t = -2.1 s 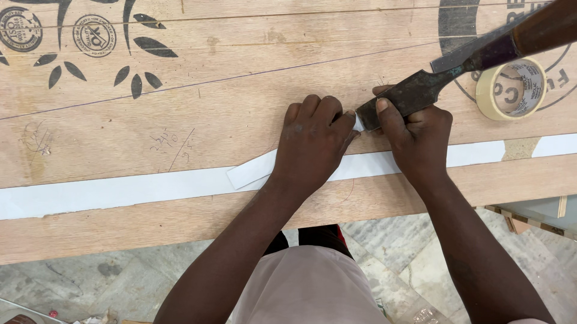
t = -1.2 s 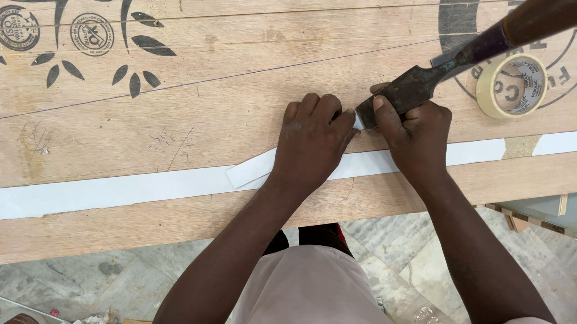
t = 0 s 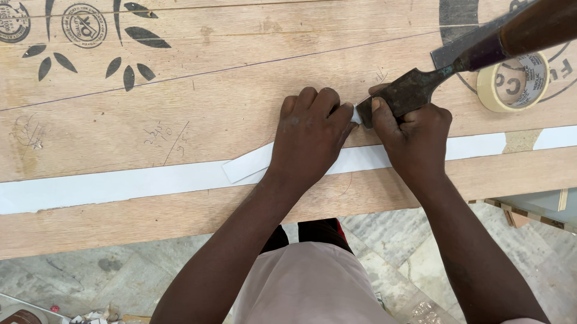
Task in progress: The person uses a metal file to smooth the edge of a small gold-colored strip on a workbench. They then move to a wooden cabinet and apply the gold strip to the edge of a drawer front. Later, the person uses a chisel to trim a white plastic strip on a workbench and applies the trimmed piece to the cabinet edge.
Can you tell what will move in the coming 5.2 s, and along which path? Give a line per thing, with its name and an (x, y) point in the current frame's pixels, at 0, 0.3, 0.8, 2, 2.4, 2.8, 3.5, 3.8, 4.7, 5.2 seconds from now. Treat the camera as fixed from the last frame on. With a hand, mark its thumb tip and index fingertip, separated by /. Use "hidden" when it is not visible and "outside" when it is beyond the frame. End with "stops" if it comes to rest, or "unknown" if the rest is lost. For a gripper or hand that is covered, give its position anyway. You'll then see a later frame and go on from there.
wide chisel with wooden handle: (451, 69) (452, 79) (455, 88) (458, 94) (459, 95) (475, 57) (415, 48) stops
short white plastic strip: (268, 156) (268, 155) (267, 156) (268, 156) (267, 156) (268, 159) (260, 181) (258, 189) (343, 163) (355, 173)
tiny white plastic sliver: hidden hidden hidden hidden hidden hidden hidden hidden (393, 128) (354, 123)
left hand: (353, 128)/(346, 117) (353, 127)/(346, 115) (354, 128)/(345, 117) (354, 129)/(347, 116) (354, 129)/(347, 117) (352, 126)/(343, 110) (367, 140)/(354, 133) (374, 146)/(358, 140) (360, 148)/(352, 137) (369, 162)/(359, 150)
right hand: (375, 101)/(374, 94) (377, 108)/(376, 100) (378, 115)/(378, 109) (381, 118)/(380, 113) (381, 119)/(380, 113) (404, 106)/(402, 98) (383, 129)/(386, 117) (379, 135)/(385, 132) (417, 124)/(414, 118) (403, 154)/(393, 152)

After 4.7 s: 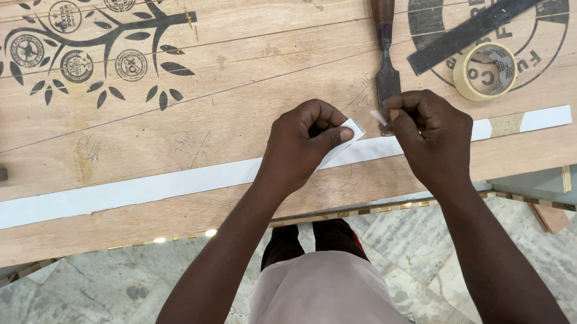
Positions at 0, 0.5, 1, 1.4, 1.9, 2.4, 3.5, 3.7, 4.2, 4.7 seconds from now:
wide chisel with wooden handle: (386, 52) (386, 52) (386, 52) (384, 57) (497, 147) (522, 162) (539, 168) (542, 175) (541, 170) (565, 176)
short white plastic strip: (337, 148) (346, 154) (343, 157) (321, 152) (318, 197) (323, 154) (317, 167) (320, 167) (330, 168) (331, 168)
tiny white plastic sliver: (379, 118) (344, 117) stops
left hand: (349, 134)/(342, 126) (356, 143)/(348, 135) (350, 141)/(341, 140) (331, 148)/(324, 142) (319, 161)/(327, 134) (330, 165)/(337, 135) (334, 168)/(342, 140) (334, 169)/(343, 141) (340, 172)/(348, 152) (340, 171)/(349, 150)
right hand: (395, 110)/(392, 106) (385, 135)/(378, 136) (383, 95)/(404, 85) (386, 89)/(387, 85) (458, 119)/(428, 127) (448, 141)/(420, 115) (459, 141)/(428, 118) (457, 149)/(429, 119) (459, 146)/(428, 126) (469, 151)/(439, 128)

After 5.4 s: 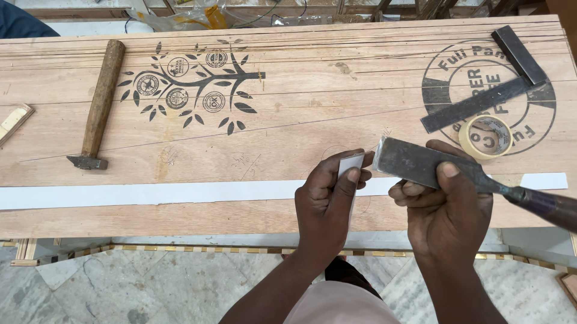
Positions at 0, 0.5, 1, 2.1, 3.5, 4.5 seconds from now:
wide chisel with wooden handle: (498, 188) (489, 193) (478, 176) (482, 175) (485, 175) (490, 183)
short white plastic strip: (350, 168) (357, 205) (348, 170) stops
right hand: (447, 167)/(430, 151) (438, 172)/(424, 150) (435, 156)/(417, 140) (432, 157)/(415, 145) (430, 160)/(413, 145) (433, 168)/(417, 150)

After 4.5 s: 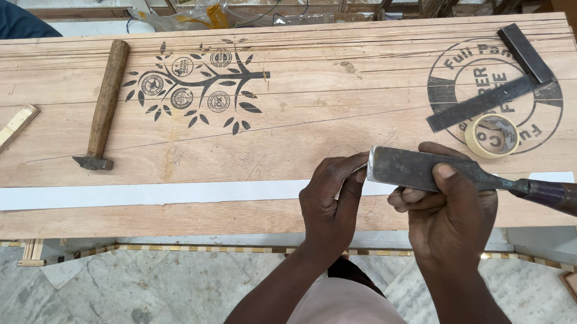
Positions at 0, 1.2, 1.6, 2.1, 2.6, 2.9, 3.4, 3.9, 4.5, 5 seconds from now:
wide chisel with wooden handle: (503, 184) (516, 177) (533, 176) (523, 152) (517, 143) (524, 137) (511, 133) (502, 127) (499, 116) (517, 106)
short white plastic strip: (355, 171) (341, 179) (339, 179) (275, 216) (272, 212) (353, 181) (353, 180) (349, 178) (344, 171) (339, 164)
left hand: (362, 174)/(368, 157) (358, 174)/(364, 160) (356, 177)/(365, 164) (357, 186)/(365, 175) (358, 187)/(367, 177) (357, 184)/(368, 177) (356, 181)/(368, 175) (351, 179)/(364, 171) (346, 173)/(358, 163) (342, 166)/(354, 158)
right hand: (444, 168)/(428, 150) (471, 160)/(447, 147) (453, 168)/(440, 160) (441, 162)/(435, 146) (438, 157)/(433, 143) (443, 152)/(439, 130) (436, 149)/(431, 132) (432, 143)/(427, 129) (426, 134)/(421, 128) (427, 127)/(420, 121)

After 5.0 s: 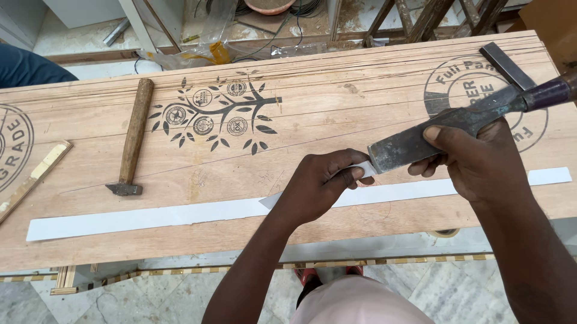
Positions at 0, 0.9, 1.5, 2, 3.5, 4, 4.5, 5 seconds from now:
wide chisel with wooden handle: (505, 107) (512, 102) (519, 115) (511, 112) (502, 108) (497, 108) (501, 109) (424, 133)
short white plastic strip: (359, 169) (352, 162) (344, 157) (338, 155) (338, 152) (336, 152) stops
left hand: (363, 170)/(371, 163) (357, 162)/(365, 160) (350, 156)/(358, 156) (352, 157)/(356, 155) (352, 154)/(355, 155) (350, 155)/(354, 157) (349, 153)/(354, 154) (344, 155)/(350, 149)
right hand: (432, 131)/(426, 126) (426, 127)/(420, 122) (427, 134)/(424, 122) (422, 137)/(420, 130) (420, 135)/(415, 125) (418, 136)/(414, 125) (417, 135)/(413, 124) (388, 144)/(385, 151)

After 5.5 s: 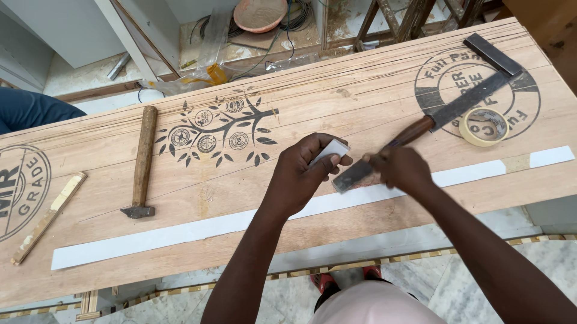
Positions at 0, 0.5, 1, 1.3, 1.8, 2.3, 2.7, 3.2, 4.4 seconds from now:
wide chisel with wooden handle: (386, 151) (376, 167) stops
short white plastic strip: (328, 152) (333, 154) (331, 149) (333, 151) (340, 156) (341, 157) (338, 150) (341, 151) (420, 170)
left hand: (338, 156)/(344, 147) (345, 158)/(348, 151) (339, 154)/(344, 147) (340, 155)/(346, 148) (349, 160)/(354, 153) (353, 161)/(356, 155) (347, 153)/(351, 148) (354, 154)/(356, 149) (444, 175)/(440, 171)
right hand: (363, 156)/(374, 169) (362, 155)/(360, 147) (370, 143)/(371, 146) (372, 142)/(376, 144) (369, 157)/(372, 151) (370, 156)/(374, 149) (370, 146)/(368, 147) (368, 147)/(369, 145) (475, 172)/(466, 171)

